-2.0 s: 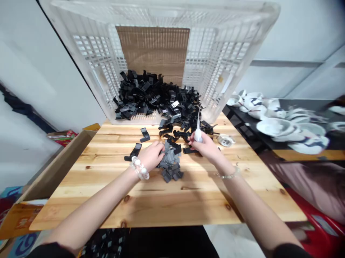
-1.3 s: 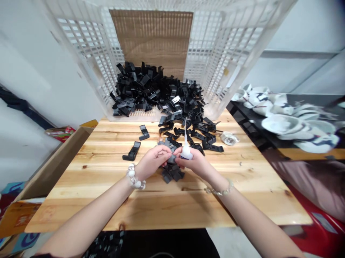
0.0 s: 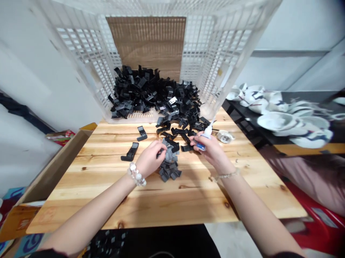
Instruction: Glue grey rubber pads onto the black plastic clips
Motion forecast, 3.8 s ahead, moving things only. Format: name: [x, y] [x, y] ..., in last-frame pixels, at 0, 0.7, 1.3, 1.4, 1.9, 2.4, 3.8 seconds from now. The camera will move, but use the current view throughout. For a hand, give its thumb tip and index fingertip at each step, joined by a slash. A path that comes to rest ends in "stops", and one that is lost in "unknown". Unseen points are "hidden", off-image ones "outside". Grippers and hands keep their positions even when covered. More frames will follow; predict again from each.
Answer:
white glue bottle with blue label: [204, 139] [205, 139] [187, 149] [185, 150] [179, 156] [188, 144] [209, 137]
black plastic clip: [172, 143] [177, 142] [171, 152] [170, 154] [167, 157] [161, 155] [165, 163]
left hand: [165, 150]/[167, 152] [173, 149]/[170, 148] [170, 165]/[166, 163] [172, 167]/[172, 163] [169, 165]/[175, 158] [165, 150]/[167, 154] [169, 157]/[172, 163]
right hand: [193, 137]/[198, 137] [194, 140]/[196, 135] [175, 153]/[177, 153] [172, 154]/[175, 154] [168, 160]/[171, 159] [178, 149]/[179, 139] [203, 134]/[209, 134]

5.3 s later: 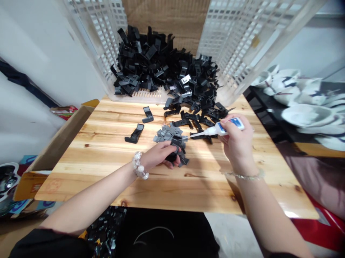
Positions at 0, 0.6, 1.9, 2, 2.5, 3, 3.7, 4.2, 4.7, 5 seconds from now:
white glue bottle with blue label: [229, 126] [230, 125] [228, 127] [227, 127] [230, 126] [230, 127] [224, 124] [193, 139] [191, 143] [190, 143]
left hand: [177, 147]/[180, 152] [179, 146]/[180, 152] [178, 146]/[179, 151] [177, 146]/[179, 151] [178, 146]/[180, 151] [178, 146]/[180, 151] [175, 142]/[178, 145] [176, 141]/[178, 144] [181, 146]/[182, 149] [180, 145]/[182, 149]
right hand: [219, 122]/[227, 121] [221, 120]/[228, 121] [217, 122]/[226, 122] [217, 122]/[225, 123] [220, 123]/[228, 122] [221, 122]/[227, 122] [224, 115]/[223, 122] [186, 142]/[186, 140] [178, 148]/[182, 147] [178, 149]/[182, 149]

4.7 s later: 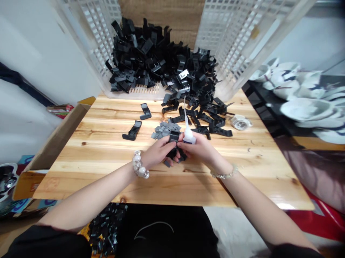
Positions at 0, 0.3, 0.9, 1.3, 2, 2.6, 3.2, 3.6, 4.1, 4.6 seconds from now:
white glue bottle with blue label: [189, 138] [188, 139] [195, 135] [193, 136] [193, 136] [195, 138] [195, 139] [195, 138] [192, 139] [204, 130]
black plastic clip: [173, 145] [174, 145] [176, 147] [175, 147] [176, 149] [174, 153] [172, 154] [172, 155] [172, 158] [167, 151]
grey rubber pad: hidden hidden [181, 135] [181, 136] [179, 140] [179, 143] [178, 142] [178, 142] [175, 143] [170, 137]
left hand: [179, 142]/[180, 145] [178, 141]/[180, 145] [180, 148]/[181, 149] [180, 149]/[180, 149] [178, 154]/[180, 152] [181, 142]/[180, 154] [179, 145]/[177, 157] [179, 141]/[181, 148] [179, 147]/[174, 145] [176, 139]/[177, 143]
right hand: [176, 144]/[180, 143] [176, 144]/[180, 145] [180, 139]/[184, 139] [181, 139]/[184, 139] [181, 142]/[186, 139] [181, 146]/[188, 142] [180, 145]/[186, 142] [179, 145]/[186, 142] [178, 146]/[183, 144] [189, 131]/[197, 130]

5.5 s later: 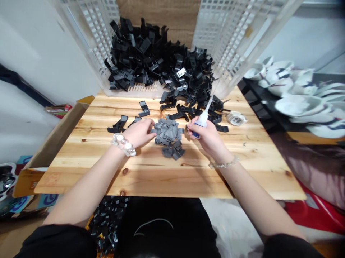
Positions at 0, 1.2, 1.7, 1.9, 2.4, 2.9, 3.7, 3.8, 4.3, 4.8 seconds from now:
white glue bottle with blue label: [200, 125] [192, 129] [191, 130] [190, 131] [228, 113] [235, 111] [195, 130] [196, 128] [194, 129] [202, 118]
black plastic clip: hidden hidden hidden hidden [199, 126] [202, 128] [178, 133] [178, 132] [180, 129] [169, 134]
left hand: [157, 133]/[155, 128] [175, 140]/[176, 133] [171, 137]/[175, 132] [173, 138]/[176, 134] [188, 134]/[187, 130] [194, 130]/[196, 124] [177, 131]/[182, 124] [177, 129]/[182, 123] [185, 131]/[188, 129] [173, 127]/[177, 129]
right hand: [187, 126]/[193, 125] [178, 137]/[179, 130] [178, 137]/[178, 131] [177, 139]/[178, 131] [215, 109]/[222, 109] [220, 108]/[227, 107] [181, 138]/[185, 137] [182, 137]/[186, 135] [181, 135]/[187, 131] [201, 111]/[199, 117]

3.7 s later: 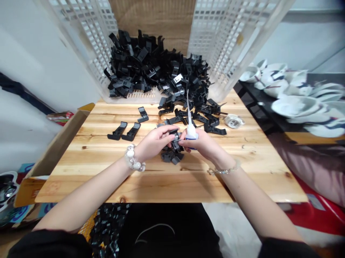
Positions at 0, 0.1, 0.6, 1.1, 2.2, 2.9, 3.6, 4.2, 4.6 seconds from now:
white glue bottle with blue label: [191, 135] [192, 133] [191, 134] [197, 123] [226, 117] [225, 120] stops
black plastic clip: [175, 138] [175, 137] [176, 135] [166, 139] [174, 148] stops
left hand: [174, 136]/[179, 129] [174, 134]/[179, 128] [181, 136]/[185, 134] [170, 133]/[174, 134] [180, 149]/[181, 146] stops
right hand: [178, 143]/[182, 142] [179, 142]/[183, 140] [178, 140]/[184, 136] [196, 117]/[195, 122] [219, 114]/[224, 117] [215, 117]/[220, 118] [214, 118]/[219, 119] [214, 116]/[219, 119] [214, 114]/[219, 119]

